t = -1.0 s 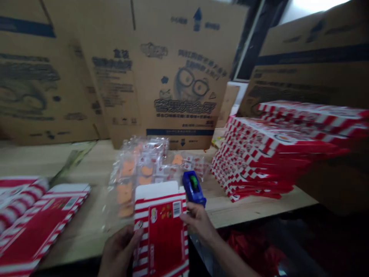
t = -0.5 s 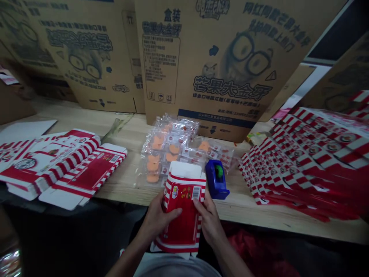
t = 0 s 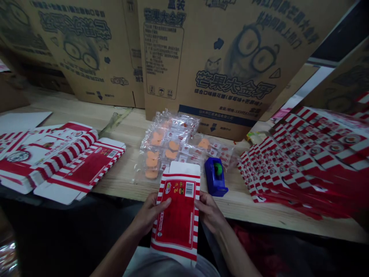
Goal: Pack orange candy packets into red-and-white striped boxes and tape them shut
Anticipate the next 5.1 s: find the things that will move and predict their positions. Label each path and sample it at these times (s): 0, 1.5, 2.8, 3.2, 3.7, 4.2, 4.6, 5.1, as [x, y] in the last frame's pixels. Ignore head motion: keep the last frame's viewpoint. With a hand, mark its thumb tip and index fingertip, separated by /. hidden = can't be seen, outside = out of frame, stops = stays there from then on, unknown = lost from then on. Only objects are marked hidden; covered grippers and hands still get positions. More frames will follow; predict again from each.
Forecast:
red-and-white striped box: [178, 213] [174, 230] [176, 229] [177, 230] [177, 231] [178, 219] [179, 218] [172, 216]
small strip of clear tape: hidden hidden hidden hidden hidden hidden [225, 192] [225, 200]
left hand: [172, 200]/[176, 200] [164, 187]/[165, 181] [170, 189]/[166, 198] [171, 188]/[168, 192] [169, 194]/[170, 198] [173, 194]/[173, 195] [175, 192]/[175, 191] [177, 180]/[178, 181]
right hand: [194, 202]/[188, 192] [191, 190]/[190, 177] [187, 189]/[188, 194] [188, 190]/[191, 191] [192, 198]/[191, 198] [222, 183]/[221, 186] [228, 194]/[225, 198] [227, 196]/[224, 201]

